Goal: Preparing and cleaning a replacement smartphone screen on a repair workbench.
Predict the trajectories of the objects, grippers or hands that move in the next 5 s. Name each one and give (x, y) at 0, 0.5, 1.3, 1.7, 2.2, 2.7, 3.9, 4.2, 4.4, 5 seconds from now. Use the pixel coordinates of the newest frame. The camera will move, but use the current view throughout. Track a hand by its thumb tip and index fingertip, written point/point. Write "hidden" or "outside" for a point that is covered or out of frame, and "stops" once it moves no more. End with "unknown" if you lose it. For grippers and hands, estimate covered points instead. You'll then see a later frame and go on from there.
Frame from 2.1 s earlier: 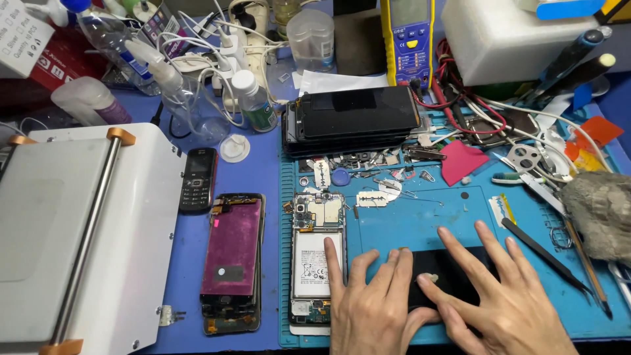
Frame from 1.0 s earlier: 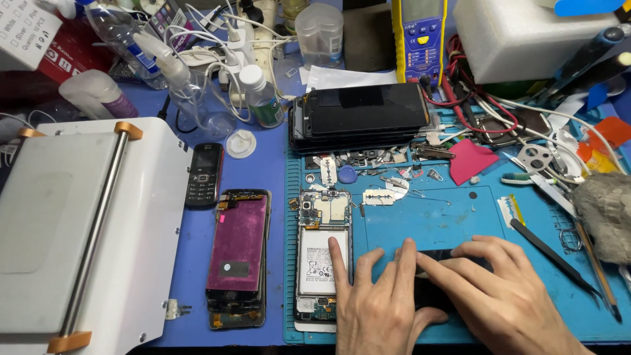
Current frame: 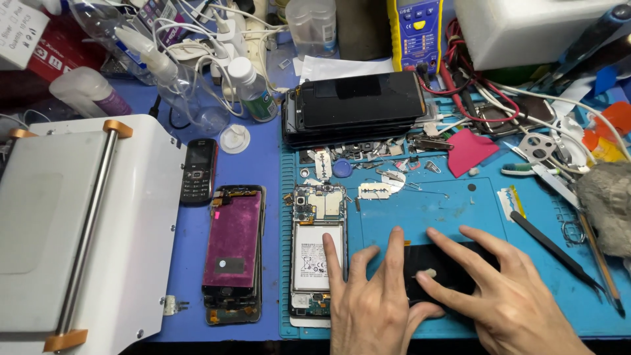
small whitish wad of adhesive: (429, 273) (428, 271) (424, 272) (429, 285) (428, 287) (426, 295) (428, 287) (426, 287) (427, 291) (423, 294)
left hand: (441, 311)/(397, 229) (438, 322)/(407, 251) (427, 319)/(398, 250) (426, 318)/(400, 254) (427, 323)/(401, 262) (426, 321)/(401, 260) (425, 327)/(403, 266) (426, 327)/(403, 267) (425, 325)/(402, 266) (410, 307)/(399, 268)
right hand: (468, 305)/(422, 283) (452, 306)/(410, 269) (460, 289)/(412, 277) (497, 314)/(430, 296) (471, 304)/(427, 299) (470, 321)/(462, 280) (443, 324)/(423, 298) (443, 328)/(423, 301) (447, 335)/(423, 308) (435, 337)/(417, 311)

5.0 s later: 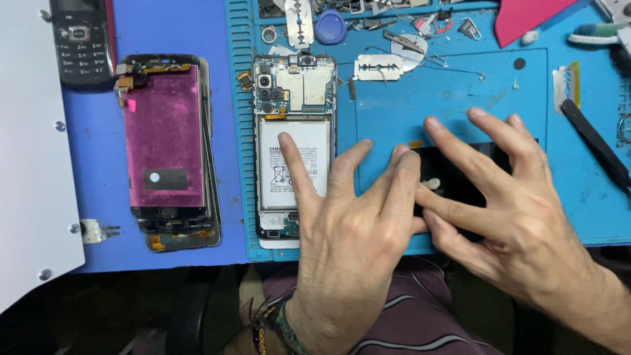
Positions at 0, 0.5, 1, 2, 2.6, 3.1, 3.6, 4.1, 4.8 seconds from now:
small whitish wad of adhesive: (432, 183) (439, 184) (446, 192) (429, 147) (439, 145) (425, 152) (426, 166) (425, 162) (431, 154)
left hand: (413, 204)/(409, 152) (426, 223)/(410, 154) (431, 228)/(412, 146) (434, 226)/(408, 129) (430, 227)/(409, 132) (436, 228)/(407, 125) stops
right hand: (429, 227)/(413, 198) (440, 222)/(421, 194) (462, 240)/(445, 212) (449, 174)/(431, 146) (444, 183)/(429, 158) (443, 170)/(435, 148) (447, 175)/(433, 160) (444, 209)/(434, 164) (438, 201)/(425, 168)

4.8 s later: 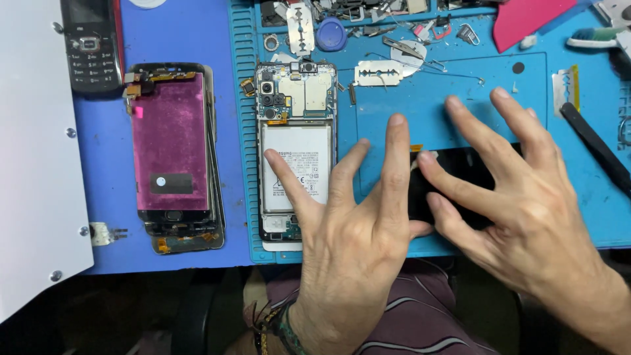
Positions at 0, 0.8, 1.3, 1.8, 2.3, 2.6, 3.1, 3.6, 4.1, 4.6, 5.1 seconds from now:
small whitish wad of adhesive: (430, 156) (423, 163) (415, 162) (419, 163) (415, 169) (413, 172) (413, 178) (416, 189) (418, 201) stops
left hand: (434, 225)/(402, 127) (438, 224)/(398, 125) (433, 239)/(389, 120) (428, 200)/(391, 117) (426, 229)/(387, 120) (430, 231)/(389, 124) (426, 217)/(390, 124) (420, 201)/(387, 127) (432, 231)/(392, 133) (436, 230)/(391, 137) (430, 238)/(393, 137)
right hand: (437, 202)/(424, 170) (448, 211)/(431, 179) (434, 208)/(421, 177) (430, 208)/(412, 173) (425, 209)/(411, 173) (428, 220)/(417, 184) (424, 228)/(413, 189) (421, 199)/(408, 173) (437, 206)/(428, 195) (433, 254)/(424, 204) (424, 258)/(414, 211)

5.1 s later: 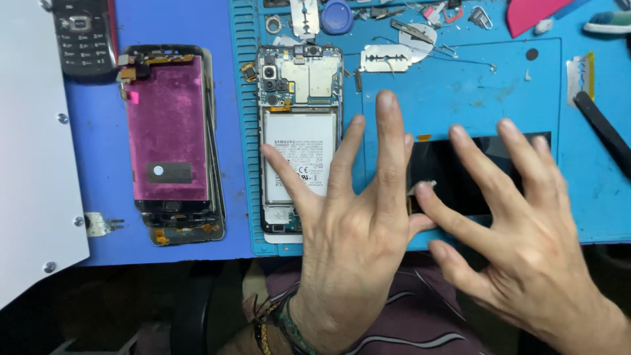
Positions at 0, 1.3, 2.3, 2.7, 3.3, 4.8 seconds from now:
small whitish wad of adhesive: (424, 186) hidden (411, 199) (434, 198) (422, 189) (430, 199)
left hand: (437, 226)/(404, 120) (407, 184)/(398, 114) (436, 221)/(396, 116) (441, 224)/(398, 116) stops
right hand: (431, 247)/(422, 198) (420, 219)/(415, 175) (434, 218)/(424, 197) (467, 206)/(448, 195) (426, 230)/(424, 177) (456, 257)/(430, 218)

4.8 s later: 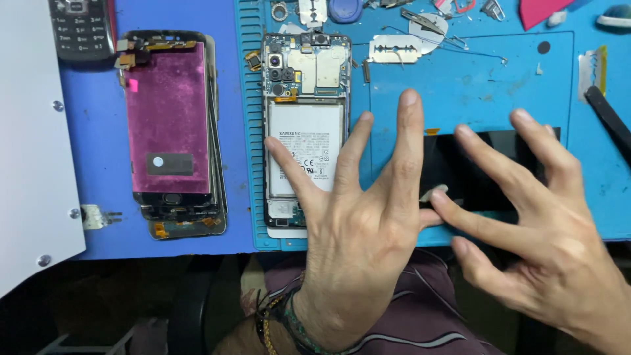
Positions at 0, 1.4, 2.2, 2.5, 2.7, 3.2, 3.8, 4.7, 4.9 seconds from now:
small whitish wad of adhesive: (435, 192) (434, 196) (440, 207) (443, 211) (450, 210) (448, 179) (443, 176) (442, 177) (433, 168)
left hand: (449, 214)/(414, 112) (411, 177)/(402, 110) (429, 190)/(397, 115) (457, 216)/(402, 121) (456, 211)/(407, 129) (448, 215)/(416, 125) (444, 221)/(414, 117) (446, 218)/(413, 119) (420, 204)/(413, 115)
right hand: (460, 251)/(434, 212) (459, 244)/(431, 214) (442, 238)/(423, 205) (465, 232)/(458, 210) (465, 237)/(464, 212) (469, 208)/(459, 186) (467, 227)/(442, 185) (451, 223)/(448, 181) (426, 212)/(439, 152)

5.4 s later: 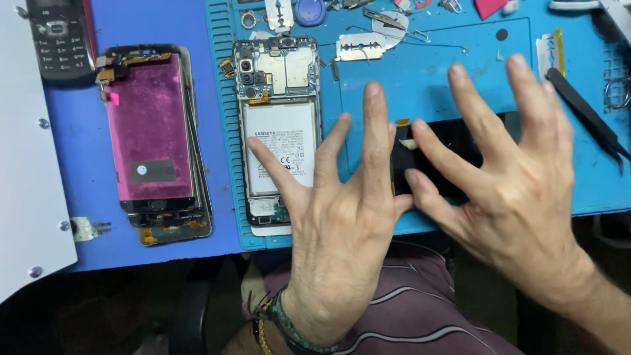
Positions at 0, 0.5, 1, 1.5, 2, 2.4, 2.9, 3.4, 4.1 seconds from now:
small whitish wad of adhesive: (409, 144) (464, 138) (443, 154) (445, 152) (440, 152) (430, 156) (435, 159) (437, 174) (427, 153)
left hand: (412, 206)/(377, 101) (424, 208)/(378, 104) (423, 208)/(382, 102) (424, 209)/(385, 103) (426, 207)/(382, 99) (426, 205)/(380, 101) (427, 208)/(383, 102) (423, 204)/(380, 101) (427, 208)/(382, 102)
right hand: (413, 173)/(419, 131) (482, 147)/(475, 134) (461, 202)/(450, 166) (445, 201)/(435, 163) (450, 199)/(433, 157) (460, 191)/(440, 156) (460, 190)/(446, 160) (472, 178)/(440, 164) (419, 218)/(413, 159)

